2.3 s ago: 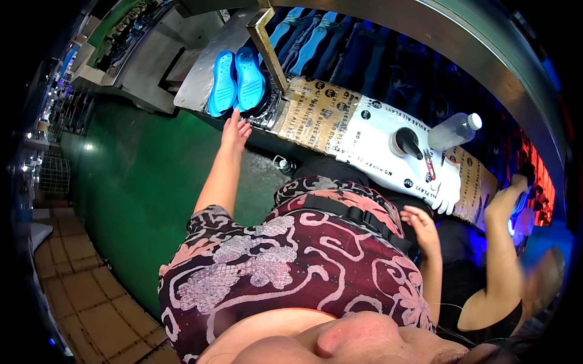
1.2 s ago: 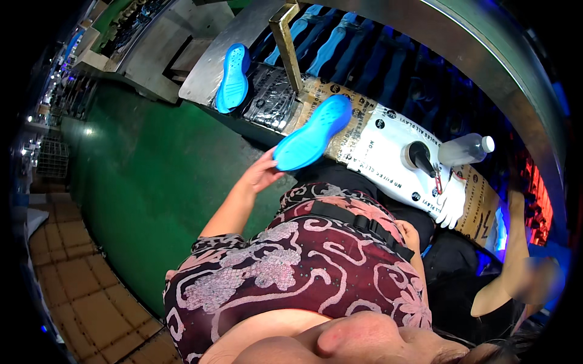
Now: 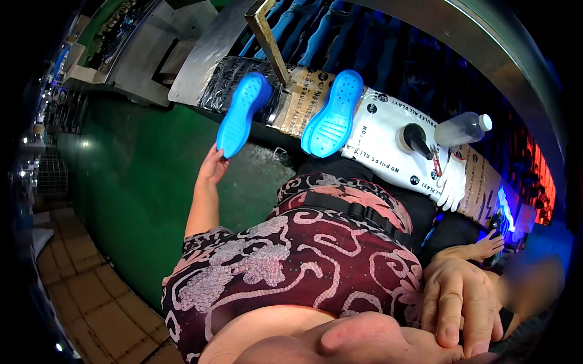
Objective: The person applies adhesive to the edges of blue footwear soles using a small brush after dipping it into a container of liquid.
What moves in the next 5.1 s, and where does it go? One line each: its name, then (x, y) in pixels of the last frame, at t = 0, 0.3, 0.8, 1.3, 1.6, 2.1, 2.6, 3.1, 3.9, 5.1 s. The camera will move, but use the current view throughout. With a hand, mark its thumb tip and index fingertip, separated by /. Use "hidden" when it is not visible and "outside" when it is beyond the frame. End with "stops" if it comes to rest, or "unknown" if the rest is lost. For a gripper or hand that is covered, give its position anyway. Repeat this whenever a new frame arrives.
blue shoe soles, nested pair: (241, 115) (264, 126) (299, 97) (320, 94) stops
black cone-shaped lid: (416, 140) (416, 140) (416, 140) (416, 140) (416, 140) (424, 136) (436, 125) (388, 118) (432, 122) (434, 126)
small wooden-handled brush: hidden hidden hidden hidden hidden hidden hidden (431, 144) (428, 156) (433, 152)
left hand: (223, 150)/(223, 140) (241, 161)/(242, 147) (275, 130)/(274, 120) (330, 134)/(330, 110) (415, 162)/(433, 144) (428, 138)/(432, 127) (441, 111)/(437, 104) (390, 109)/(385, 100) (429, 129)/(426, 114) (317, 126)/(313, 114)
right hand: (500, 334)/(475, 357) (488, 342)/(439, 355) (457, 355)/(429, 356) (421, 181)/(424, 170) (414, 158)/(428, 139) (407, 152)/(425, 134) (411, 140)/(420, 133) (428, 138)/(427, 139) (425, 150)/(426, 150) (439, 144)/(431, 148)

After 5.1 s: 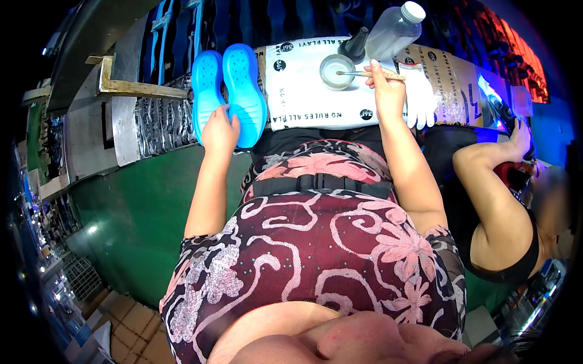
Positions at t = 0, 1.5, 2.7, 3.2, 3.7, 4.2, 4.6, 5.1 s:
blue shoe soles, nested pair: (244, 94) (259, 89) (262, 89) (262, 81) (258, 75) (255, 70) (252, 68) (254, 77)
small wooden-handled brush: (370, 75) (358, 74) (360, 74) (380, 84) (377, 77) (376, 82) (375, 96) (354, 121)
left hand: (234, 117)/(225, 108) (248, 107)/(237, 98) (246, 106)/(254, 102) (268, 116)/(267, 98) (274, 112)/(264, 91) (274, 107)/(263, 88) (281, 93)/(262, 72) (287, 102)/(260, 73)
right hand: (371, 63)/(366, 70) (358, 75)/(358, 72) (365, 66)/(357, 69) (397, 77)/(383, 77) (384, 79)/(377, 70) (385, 87)/(377, 77) (386, 92)/(374, 90) (349, 121)/(345, 116)

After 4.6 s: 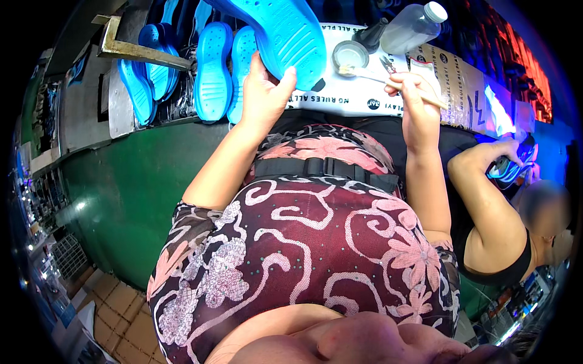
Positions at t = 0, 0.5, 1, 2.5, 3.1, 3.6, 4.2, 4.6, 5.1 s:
blue shoe soles, nested pair: (279, 32) (290, 35) (291, 40) (298, 50) (284, 49) (252, 39) (183, 28) outside hidden
small wooden-handled brush: (392, 85) (371, 105) (369, 107) (361, 117) (365, 114) (385, 116) (404, 119) (404, 117) (412, 124)
left hand: (295, 68)/(277, 46) (302, 77)/(277, 45) (300, 83)/(276, 49) (299, 88)/(274, 51) (295, 90)/(266, 59) (291, 86)/(263, 56) (282, 75)/(243, 39) (271, 67)/(235, 20) unknown
right hand: (404, 82)/(391, 79) (366, 105)/(362, 98) (369, 107)/(365, 101) (356, 118)/(356, 114) (363, 112)/(361, 113) (387, 110)/(382, 109) (408, 114)/(397, 111) (407, 113)/(397, 109) (413, 119)/(405, 115)

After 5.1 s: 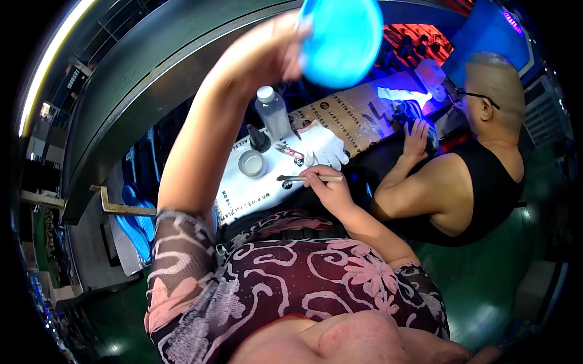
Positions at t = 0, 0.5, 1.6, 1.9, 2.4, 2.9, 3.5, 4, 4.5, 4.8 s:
blue shoe soles, nested pair: (180, 218) (180, 218) (170, 210) (164, 196) (187, 188) (194, 189) (195, 193) (191, 196) (183, 201) (183, 201)
small wooden-handled brush: (310, 178) (298, 176) (277, 175) (264, 180) (257, 207) (257, 209) (260, 209) (263, 208) (261, 209) (258, 209)
left hand: (290, 41)/(314, 32) (212, 139)/(219, 127) (175, 226)/(180, 220) (202, 215)/(192, 205) (219, 213)/(208, 202) (222, 217)/(211, 205) (221, 215)/(208, 204) (223, 215)/(211, 207) (219, 212)/(207, 205) (219, 212)/(207, 205)
right hand: (307, 175)/(303, 176) (298, 172)/(293, 175) (278, 167)/(273, 173) (267, 169)/(262, 178) (253, 205)/(255, 206) stops

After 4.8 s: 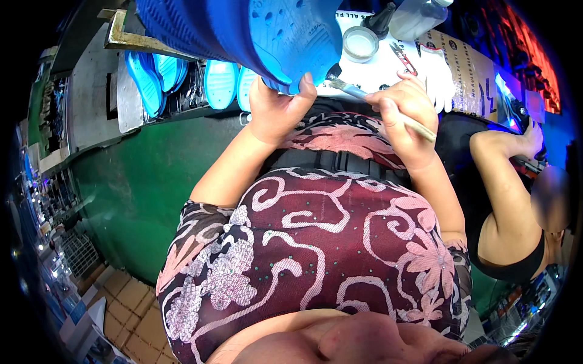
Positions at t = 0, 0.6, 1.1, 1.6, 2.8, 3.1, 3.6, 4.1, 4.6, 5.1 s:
blue shoe soles, nested pair: (278, 35) (295, 37) (311, 38) (290, 17) hidden hidden hidden hidden hidden hidden
blue shoe soles, nested pair: (246, 86) (246, 86) (246, 86) (246, 86) (246, 86) (246, 86) (246, 86) (246, 52) outside outside
small wooden-handled brush: (381, 106) (398, 102) (388, 97) (412, 105) (405, 97) (400, 90) (408, 65) (370, 42) (397, 50) (367, 83)
left hand: (309, 77)/(299, 60) (309, 74)/(297, 54) (314, 74)/(299, 48) (303, 74)/(288, 44) (251, 34)/(253, 21) (240, 79)/(232, 65) (230, 79)/(221, 73) (243, 90)/(246, 88) (264, 62)/(256, 48) (290, 60)/(272, 35)
right hand: (380, 101)/(376, 101) (399, 93)/(391, 96) (386, 89)/(382, 92) (412, 97)/(405, 99) (408, 88)/(397, 91) (406, 81)/(394, 85) (413, 56)/(401, 58) (360, 38)/(361, 38) (406, 39)/(391, 42) (366, 73)/(360, 78)

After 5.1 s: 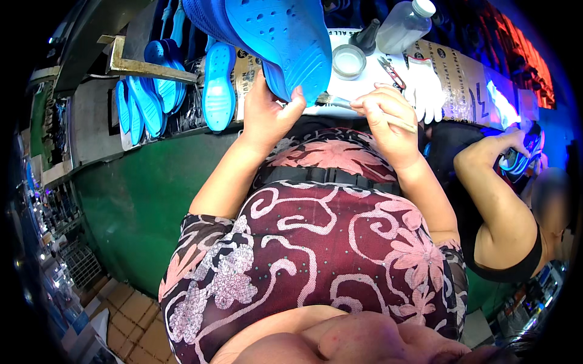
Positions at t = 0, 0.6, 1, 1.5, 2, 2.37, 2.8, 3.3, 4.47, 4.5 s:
blue shoe soles, nested pair: (282, 44) (281, 59) (282, 64) (283, 67) (276, 71) (222, 82) (229, 116) (220, 101) hidden hidden
small wooden-handled brush: (367, 111) (365, 113) (363, 118) (367, 113) (366, 120) (364, 124) (368, 124) (389, 117) (397, 115) (394, 114)
left hand: (300, 90)/(283, 66) (298, 97)/(280, 69) (298, 98)/(280, 71) (298, 96)/(280, 71) (299, 98)/(280, 73) (295, 100)/(279, 80) (298, 103)/(288, 84) (296, 96)/(291, 72) outside outside
right hand: (366, 102)/(361, 106) (363, 106)/(361, 108) (360, 110)/(359, 112) (365, 105)/(364, 109) (364, 113)/(364, 116) (362, 118)/(359, 120) (360, 113)/(358, 115) (391, 106)/(382, 109) (406, 103)/(388, 107) (404, 102)/(386, 106)

